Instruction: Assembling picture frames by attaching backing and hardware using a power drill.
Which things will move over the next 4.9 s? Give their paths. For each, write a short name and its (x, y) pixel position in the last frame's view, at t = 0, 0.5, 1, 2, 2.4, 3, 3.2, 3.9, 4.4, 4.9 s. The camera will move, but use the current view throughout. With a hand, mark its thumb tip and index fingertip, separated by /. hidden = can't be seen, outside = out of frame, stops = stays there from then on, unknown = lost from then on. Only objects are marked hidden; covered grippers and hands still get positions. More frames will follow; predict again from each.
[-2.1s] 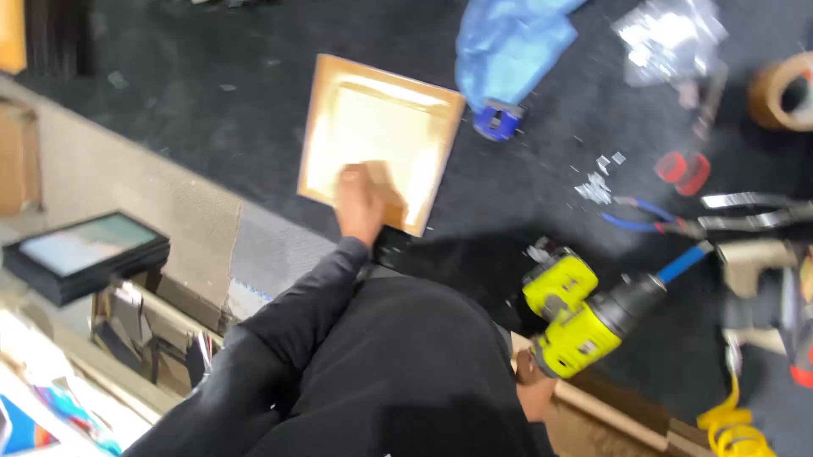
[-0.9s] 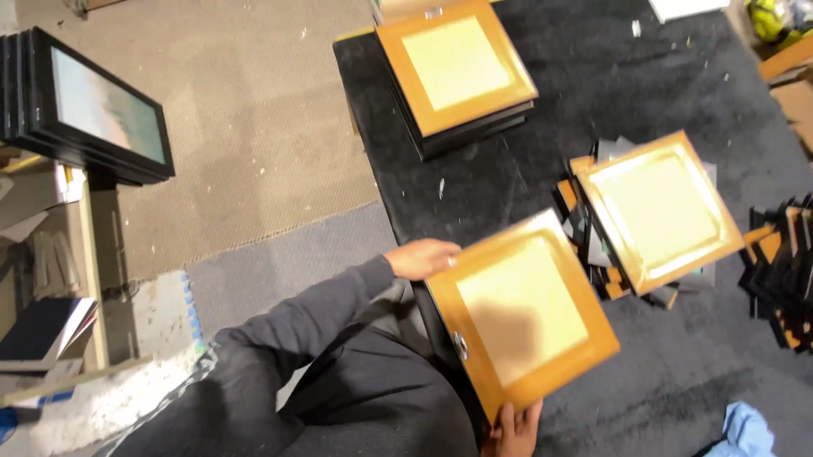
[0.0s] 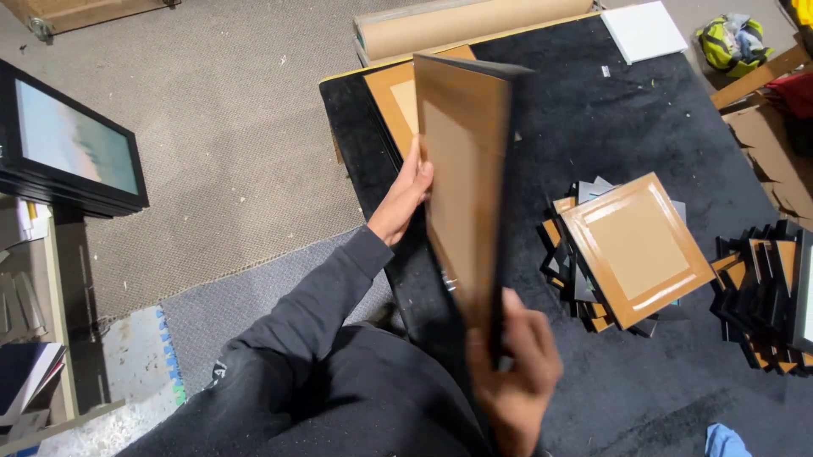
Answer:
black picture frame with airplane print: (467, 203) (416, 223) (433, 161) (442, 111) (441, 111) (430, 107) stops
black picture frame with airplane print: (638, 249) (638, 249) (638, 249) (638, 249) (638, 249) (634, 242) (635, 242) (651, 266) outside outside
left hand: (428, 163)/(418, 134) (391, 189)/(416, 203) (353, 153)/(365, 156) (392, 113)/(384, 125) (390, 114)/(381, 133) (315, 238)/(326, 256) (311, 237)/(320, 255) (432, 270)/(444, 248) (642, 410)/(647, 405) outside
right hand: (480, 326)/(505, 291) (517, 240)/(504, 223) (503, 193)/(497, 189) (499, 143)/(494, 157) (512, 148)/(495, 158) (585, 258)/(567, 259) (618, 280)/(613, 297) (679, 351)/(673, 347) outside outside

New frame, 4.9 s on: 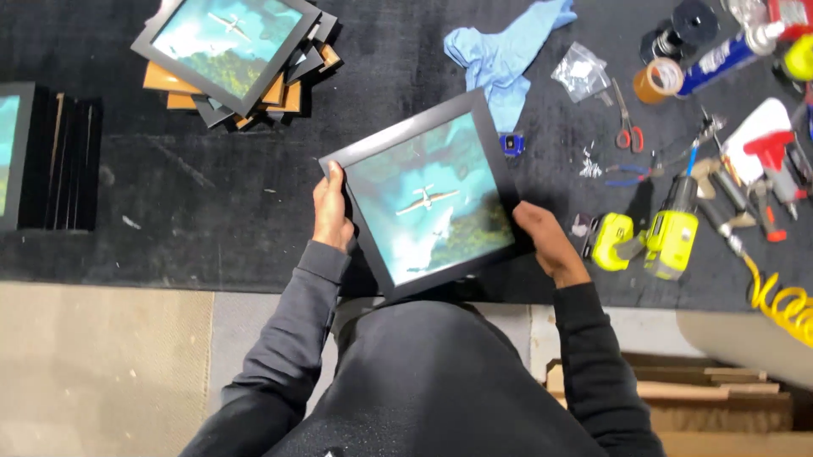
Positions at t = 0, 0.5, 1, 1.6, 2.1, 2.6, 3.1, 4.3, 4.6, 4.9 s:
black picture frame with airplane print: (426, 198) (494, 149) (429, 197) (461, 195) (461, 195) (461, 195) (461, 195) (461, 195) (461, 195) (467, 204)
blue tape measure: (512, 143) (512, 143) (503, 145) (469, 221) (404, 286) (398, 264) (399, 265) (409, 297) (421, 298) (429, 276)
left hand: (335, 159)/(349, 163) (439, 188)/(452, 181) (387, 212)/(379, 193) (497, 219)/(478, 177) (424, 274)/(427, 276) (403, 260)/(406, 269) (405, 262)/(407, 266) (415, 294)/(415, 300) (432, 293)/(429, 302) (446, 262)/(443, 270)
right hand: (517, 207)/(511, 199) (514, 213)/(512, 187) (502, 162)/(518, 126) (462, 236)/(465, 202) (486, 236)/(491, 230) (463, 242)/(469, 245) (462, 243)/(468, 244) (475, 277)/(477, 278) (491, 280)/(489, 279) (519, 230)/(530, 223)

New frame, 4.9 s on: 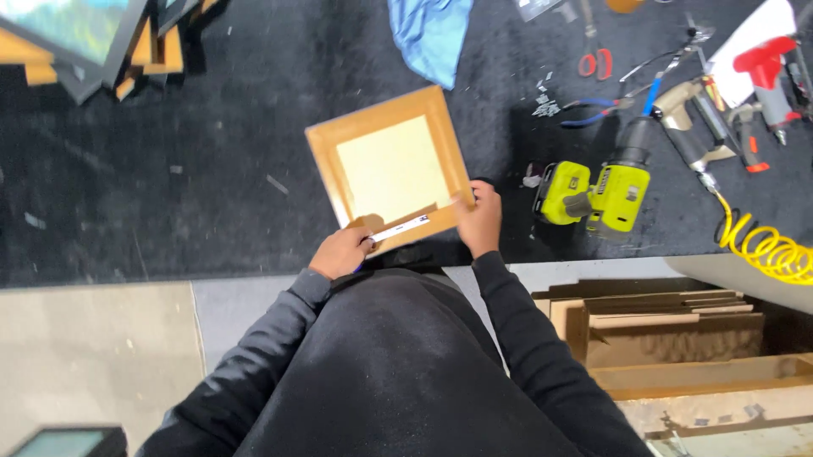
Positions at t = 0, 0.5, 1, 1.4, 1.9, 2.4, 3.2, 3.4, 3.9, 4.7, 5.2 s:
black picture frame with airplane print: (390, 171) (367, 156) (359, 166) stops
blue tape measure: (363, 250) (395, 177) (418, 158) (435, 144) (457, 127) stops
small clear plastic hardware bag: (536, 6) (536, 6) outside outside (433, 134) (399, 177) (399, 175) (388, 173) (393, 177) (404, 165) (396, 174)
left hand: (371, 241)/(372, 248) (415, 153)/(413, 168) (487, 100)/(485, 105) (493, 79)/(495, 66) (425, 132)/(419, 143) (403, 168)/(399, 207) (402, 182)/(392, 203) (385, 181)/(384, 201) (387, 181)/(371, 193) (395, 182)/(381, 194) (391, 187)/(379, 200)
right hand: (456, 193)/(469, 183) (425, 198)/(437, 160) outside outside (448, 156)/(436, 139) (403, 188)/(398, 173) (399, 184)/(395, 165) (395, 182)/(387, 169) (396, 186)/(392, 190) (431, 168)/(431, 173) (413, 190)/(411, 154)

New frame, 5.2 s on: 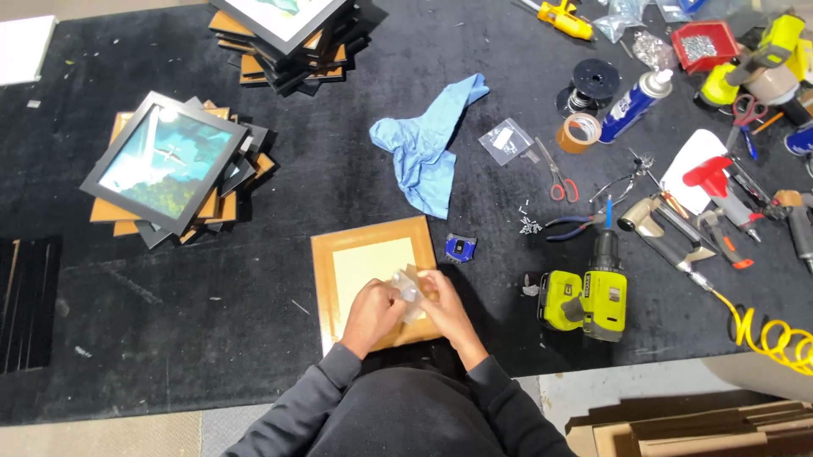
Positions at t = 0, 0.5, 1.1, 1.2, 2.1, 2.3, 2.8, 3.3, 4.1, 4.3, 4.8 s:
small clear plastic hardware bag: (408, 292) (408, 297) (496, 199) (498, 190) (393, 259) (371, 281) (321, 307) (332, 319) (359, 375) (358, 380) (363, 389)
small clear plastic hardware bag: (506, 141) (506, 141) (506, 141) (506, 141) (506, 141) (506, 141) (501, 147) (493, 125) (382, 336) (383, 338) (386, 349)
left hand: (403, 303)/(393, 315) (403, 289)/(403, 302) (339, 287)/(341, 285) (316, 300)/(320, 301) (389, 288)/(365, 236) (375, 263)/(378, 242) (313, 311)/(327, 301) (344, 283)/(354, 296) (372, 328)/(382, 355) (383, 330)/(384, 346) (390, 339)/(383, 364)
right hand: (422, 304)/(419, 273) (420, 293)/(409, 288) (508, 189)/(524, 186) (510, 184)/(508, 184) (416, 241)/(408, 244) (387, 282)/(383, 283) (518, 152)/(524, 136) (498, 125)/(498, 134) (383, 335)/(381, 337) (381, 340)/(374, 333) (383, 359)/(373, 355)

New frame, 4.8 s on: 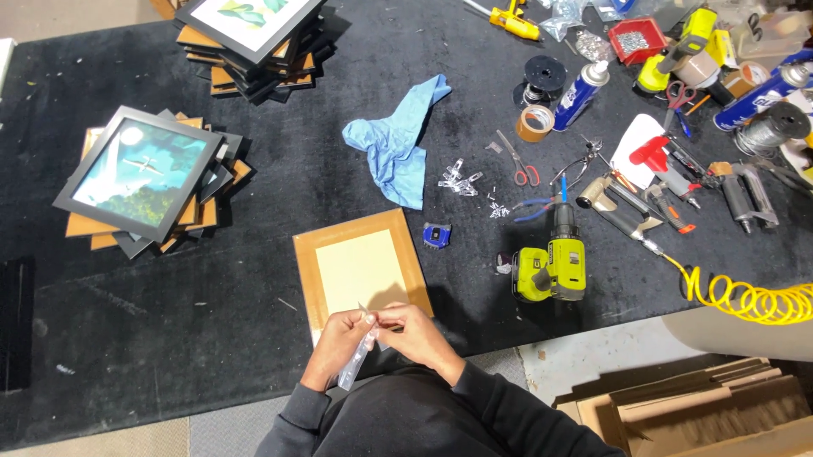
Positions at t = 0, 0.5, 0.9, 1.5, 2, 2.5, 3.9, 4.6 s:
small clear plastic hardware bag: (354, 363) (353, 374) (346, 383) (347, 385) (343, 365) hidden (319, 314) (282, 383)
small clear plastic hardware bag: (373, 325) (375, 337) (364, 347) (357, 353) (358, 331) (369, 303) (407, 255) (467, 177)
left hand: (376, 316)/(372, 339) (370, 326)/(375, 346) (366, 327)/(365, 348) (362, 344)/(347, 355) (364, 313)/(355, 339) (357, 298)/(353, 317) (332, 267)/(334, 286) (291, 335)/(296, 349)
right hand: (372, 331)/(362, 328) (371, 337)/(360, 332) (365, 345)/(354, 328) (364, 344)/(359, 354) (370, 321)/(377, 338) (389, 291)/(398, 298) (408, 252)/(413, 247) (450, 186)/(470, 174)

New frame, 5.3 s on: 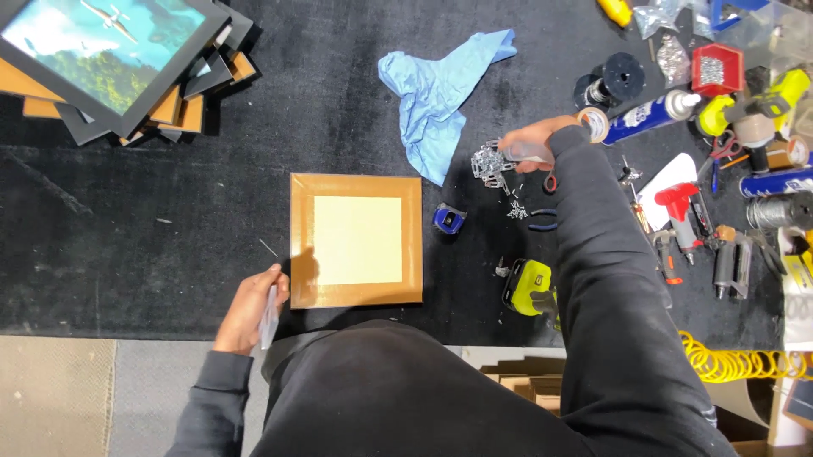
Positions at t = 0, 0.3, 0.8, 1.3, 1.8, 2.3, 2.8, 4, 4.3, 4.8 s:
small clear plastic hardware bag: (269, 316) (302, 311) (339, 319) (364, 373) (410, 386) (603, 426) (679, 422) (745, 398) (746, 384) (784, 388)
small clear plastic hardware bag: (523, 151) (504, 145) (356, 340) (375, 375) (415, 387) (603, 426) (679, 422) (745, 398) (746, 384) (784, 388)
left hand: (279, 264)/(286, 289) (293, 255)/(296, 272) (319, 260)/(340, 273) (328, 310)/(351, 326) (387, 327)/(395, 341) (594, 399)/(600, 395) (677, 394)/(680, 394) (787, 360)/(775, 360) (781, 350)/(760, 347) (761, 345)/(743, 342)
right hand: (500, 147)/(512, 156) (502, 117)/(473, 98) (351, 357)/(378, 289) (403, 383)/(406, 356) (421, 389)/(433, 368) (631, 418)/(643, 399) (711, 414)/(718, 394) (754, 415)/(750, 412) (753, 395)/(752, 402) (798, 398)/(790, 398)

